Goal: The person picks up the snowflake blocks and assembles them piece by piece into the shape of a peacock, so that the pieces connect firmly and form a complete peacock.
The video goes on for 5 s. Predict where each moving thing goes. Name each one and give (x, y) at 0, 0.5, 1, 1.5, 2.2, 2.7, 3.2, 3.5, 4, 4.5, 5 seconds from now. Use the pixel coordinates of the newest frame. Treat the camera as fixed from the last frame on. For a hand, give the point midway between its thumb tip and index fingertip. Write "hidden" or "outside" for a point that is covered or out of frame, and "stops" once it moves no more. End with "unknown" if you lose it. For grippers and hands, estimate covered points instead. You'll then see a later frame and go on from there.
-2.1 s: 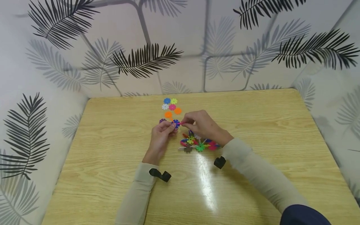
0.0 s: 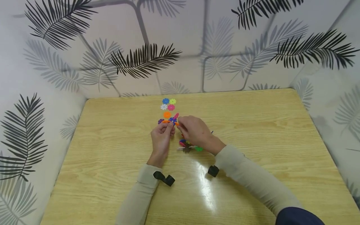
joined dark blue and orange snowflake blocks: (172, 121) (170, 119) (170, 117) (167, 119) (173, 123) (175, 124) (176, 125) (176, 126) (176, 127) (177, 130) (176, 131)
pink snowflake block: (176, 116) (172, 115) (175, 114) (173, 117) (178, 125) (179, 128) (180, 130) (181, 131) (180, 132) (181, 135) (180, 136)
orange snowflake block: (177, 124) (174, 122) (173, 123) (169, 125) hidden hidden hidden hidden hidden hidden hidden
pink snowflake block: (171, 108) (171, 108) (171, 108) (171, 108) (176, 110) (176, 111) (178, 114) (181, 116) (180, 119) (181, 122) (180, 124)
left hand: (174, 123) (173, 122) (172, 120) (168, 119) (172, 121) (173, 121) (174, 122) (176, 123) (176, 124) (177, 126) (177, 127)
right hand: (181, 128) (178, 125) (177, 127) (180, 115) (176, 112) (177, 109) (179, 112) (181, 114) (180, 116) (181, 119) (179, 120)

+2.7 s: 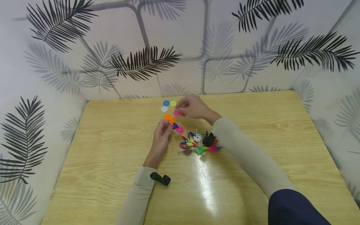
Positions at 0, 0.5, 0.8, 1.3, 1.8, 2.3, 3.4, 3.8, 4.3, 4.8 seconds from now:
joined dark blue and orange snowflake blocks: (175, 126) (176, 127) (177, 128) (177, 129) (178, 132) (176, 134) (178, 129) stops
pink snowflake block: (179, 130) (180, 132) (181, 133) (181, 134) (181, 137) (180, 138) (183, 133) stops
pink snowflake block: (177, 113) (178, 117) (181, 118) (180, 121) (181, 124) (180, 126) (179, 123) stops
right hand: (178, 111) (180, 114) (181, 116) (181, 118) (181, 121) (180, 122) (180, 118) (180, 118) (180, 119) (183, 117)

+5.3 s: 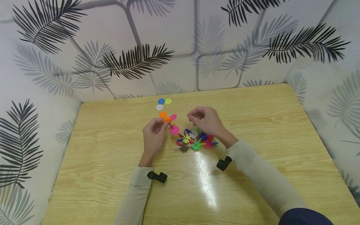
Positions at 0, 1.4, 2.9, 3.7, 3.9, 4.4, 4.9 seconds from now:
multicolored snowflake block assembly: (195, 139) (191, 138) (200, 130) (200, 131) (200, 132) (199, 128) (198, 127)
joined dark blue and orange snowflake blocks: (170, 124) (169, 126) (185, 134) (186, 135) (186, 135) (187, 136) (195, 139)
pink snowflake block: (174, 130) (173, 131) (186, 140) (188, 142) (188, 142) (190, 141) (199, 143)
pink snowflake block: (173, 117) (172, 118) (192, 128) (193, 130) (192, 130) (193, 128) (196, 131)
left hand: (169, 122) (168, 122) (183, 129) (185, 131) (185, 131) (186, 132) (194, 137)
right hand: (189, 117) (195, 134) (204, 125) (203, 127) (203, 127) (205, 122) (207, 121)

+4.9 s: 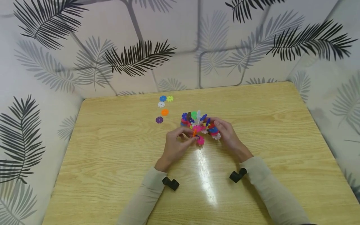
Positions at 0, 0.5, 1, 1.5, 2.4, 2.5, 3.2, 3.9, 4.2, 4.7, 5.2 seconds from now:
multicolored snowflake block assembly: (200, 125) (199, 127) (200, 129) (200, 131) (197, 128) (196, 128) (196, 129) (190, 130) stops
joined dark blue and orange snowflake blocks: (197, 137) (199, 140) (196, 141) (200, 140) (198, 130) stops
left hand: (196, 135) (198, 138) (184, 121) (187, 125) (182, 127) (182, 127) (181, 126) (160, 118) stops
right hand: (209, 119) (204, 127) (204, 128) (213, 127) (212, 122) (212, 122) (214, 125) (206, 109) (184, 101) (166, 109) (169, 114)

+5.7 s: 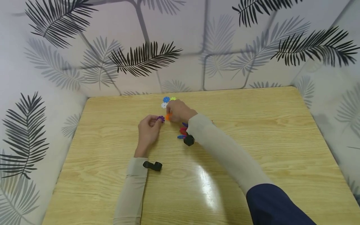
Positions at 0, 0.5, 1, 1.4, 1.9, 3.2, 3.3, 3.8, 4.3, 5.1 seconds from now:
purple snowflake block: (161, 119) (162, 119) (163, 120) (164, 121) (168, 120) (169, 118) (169, 118) (168, 117) (171, 121) (169, 116)
yellow snowflake block: (173, 99) (173, 99) (173, 99) (173, 99) (173, 99) (176, 110) (177, 111) (174, 116) (174, 119) (174, 112)
left hand: (163, 118) (164, 117) (165, 117) (166, 118) (167, 118) (170, 119) (170, 118) (170, 119) (173, 122) (166, 116)
right hand: (171, 116) (169, 114) (171, 114) (170, 116) (175, 100) (177, 110) (177, 111) (177, 117) (178, 121) (176, 111)

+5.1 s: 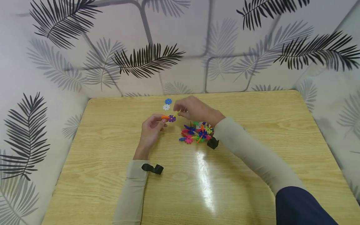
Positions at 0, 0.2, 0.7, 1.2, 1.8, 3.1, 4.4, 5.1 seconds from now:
yellow snowflake block: (176, 114) (173, 113) (167, 110) (169, 112) (173, 110) hidden (176, 122) (177, 126)
white snowflake block: (167, 107) (167, 107) (165, 108) (175, 110) (177, 115) (171, 119) (168, 124) hidden
light blue snowflake block: (168, 101) (168, 101) (168, 101) (168, 101) (168, 101) (168, 101) (172, 112) (175, 108)
right hand: (178, 113) (177, 105) (169, 109) (178, 110) (181, 117) (174, 123) (179, 113) (177, 107)

